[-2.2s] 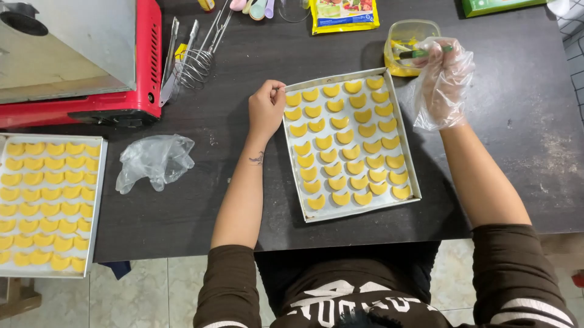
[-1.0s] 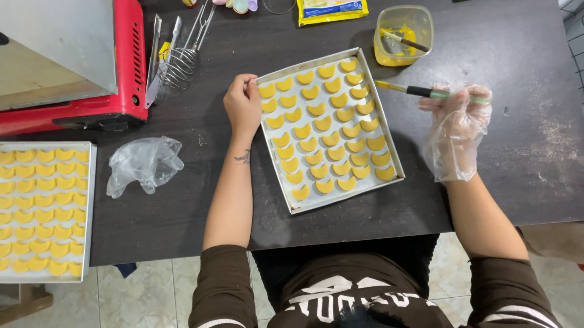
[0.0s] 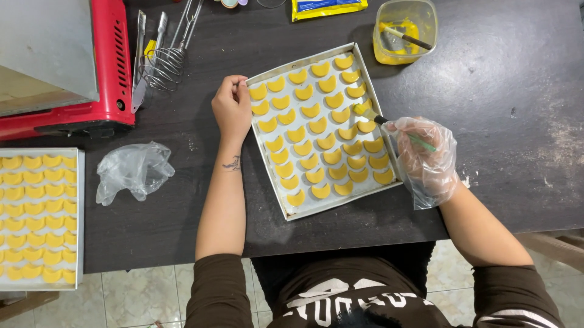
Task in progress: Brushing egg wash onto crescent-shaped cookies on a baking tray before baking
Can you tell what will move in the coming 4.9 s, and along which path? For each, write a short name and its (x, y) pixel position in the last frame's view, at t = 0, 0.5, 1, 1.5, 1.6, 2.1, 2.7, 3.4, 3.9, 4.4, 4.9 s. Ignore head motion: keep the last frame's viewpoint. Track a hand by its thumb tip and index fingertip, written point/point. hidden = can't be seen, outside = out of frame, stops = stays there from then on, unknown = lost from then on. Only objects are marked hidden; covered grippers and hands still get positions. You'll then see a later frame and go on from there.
green-handled pastry brush: (391, 126) (391, 128) (398, 129) (399, 133) (400, 128) (395, 127) (396, 131) (391, 140) (408, 109) (407, 114) (411, 115)
right hand: (396, 128)/(395, 120) (394, 130)/(394, 122) (398, 129)/(398, 128) (399, 135)/(401, 135) (396, 130)/(403, 129) (399, 131)/(394, 128) (403, 136)/(396, 132) (396, 144)/(389, 141) (445, 98)/(425, 107) (438, 104)/(419, 116) (441, 101)/(423, 114)

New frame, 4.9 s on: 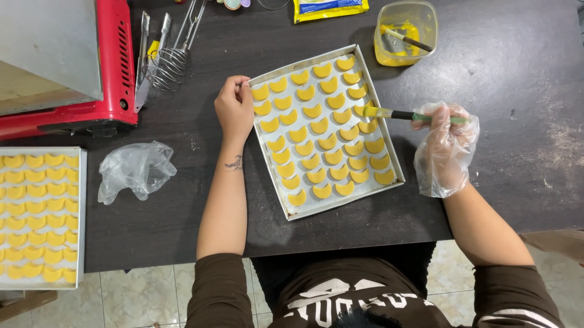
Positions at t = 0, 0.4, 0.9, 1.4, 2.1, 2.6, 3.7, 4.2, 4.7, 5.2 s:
green-handled pastry brush: (412, 116) (417, 117) (406, 124) (398, 133) (404, 133) (449, 66) (422, 29) (420, 29) (406, 37) (407, 30)
clear plastic egg wash container: (406, 33) (406, 33) (406, 33) (406, 33) (406, 33) (406, 33) (406, 33) (396, 35) stops
right hand: (442, 102)/(423, 115) (450, 113)/(427, 115) (413, 127)/(416, 127) (399, 141)/(404, 139) (414, 136)/(413, 140) (479, 74)/(473, 71) (436, 2)/(431, 21) outside/(441, 19) (432, 6)/(427, 25) (430, 6)/(424, 16)

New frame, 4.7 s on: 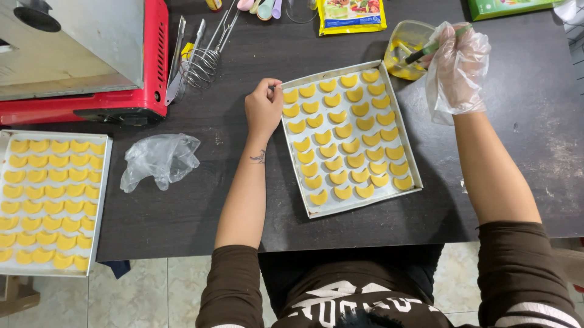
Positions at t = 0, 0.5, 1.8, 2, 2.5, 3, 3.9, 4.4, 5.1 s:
green-handled pastry brush: (424, 52) (426, 45) (418, 48) (423, 50) (417, 48) (420, 39) (443, 34) (450, 46) (430, 87)
right hand: (449, 25)/(443, 42) (448, 25)/(441, 35) (437, 23)/(432, 39) (444, 20)/(439, 40) (438, 21)/(433, 37) (441, 22)/(433, 31) (485, 17)/(470, 27) (492, 39)/(477, 45) (460, 80)/(446, 85)

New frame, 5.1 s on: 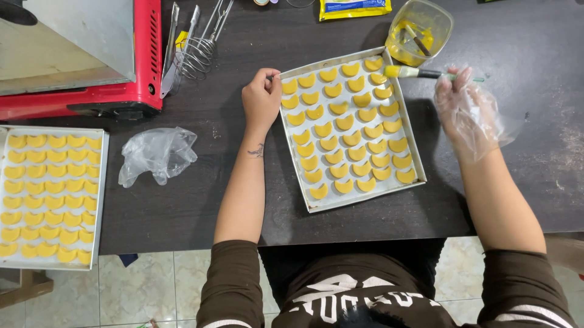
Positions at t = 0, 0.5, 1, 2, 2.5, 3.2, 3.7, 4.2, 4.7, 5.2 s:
green-handled pastry brush: (436, 75) (421, 99) (414, 103) (413, 104) (413, 104) (413, 108) (418, 103) stops
right hand: (469, 68)/(453, 73) (457, 90)/(435, 92) (446, 95)/(425, 100) (438, 92)/(423, 104) (441, 93)/(425, 103) (437, 95)/(425, 105) (447, 92)/(431, 102) (456, 90)/(438, 100) stops

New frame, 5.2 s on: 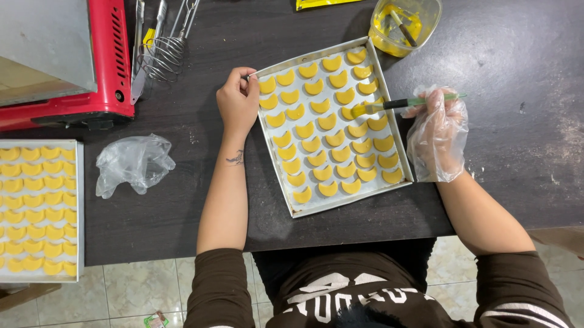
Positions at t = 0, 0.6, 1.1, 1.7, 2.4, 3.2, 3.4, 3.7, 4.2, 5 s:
green-handled pastry brush: (406, 103) (416, 100) (411, 103) (414, 99) (408, 100) (367, 119) (366, 120) (370, 118) (366, 120) (367, 123)
right hand: (437, 86)/(421, 97) (451, 86)/(430, 97) (444, 86)/(426, 99) (449, 84)/(430, 95) (441, 85)/(422, 98) (394, 115)/(380, 119) (392, 117)/(378, 120) (398, 112)/(384, 118) (390, 114)/(377, 121) (394, 119)/(378, 124)

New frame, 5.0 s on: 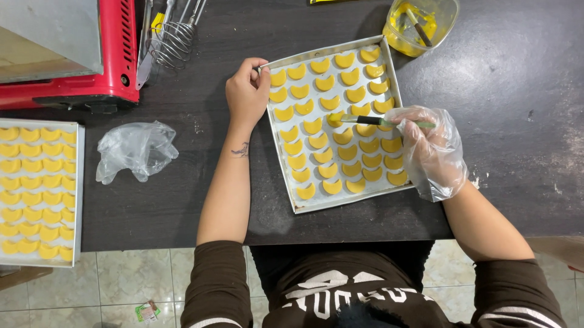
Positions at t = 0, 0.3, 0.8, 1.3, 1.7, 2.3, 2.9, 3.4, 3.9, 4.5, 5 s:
green-handled pastry brush: (380, 121) (388, 122) (385, 124) (385, 121) (389, 120) (388, 123) (359, 137) (348, 139) (357, 139) (356, 144) (353, 144)
right hand: (407, 119)/(390, 123) (415, 123)/(402, 126) (414, 123)/(395, 125) (411, 123)/(395, 123) (414, 123)/(398, 122) (416, 125)/(399, 121) (385, 143)/(371, 139) (372, 151)/(360, 140) (386, 147)/(372, 143) (386, 148)/(370, 148) (386, 142)/(365, 148)

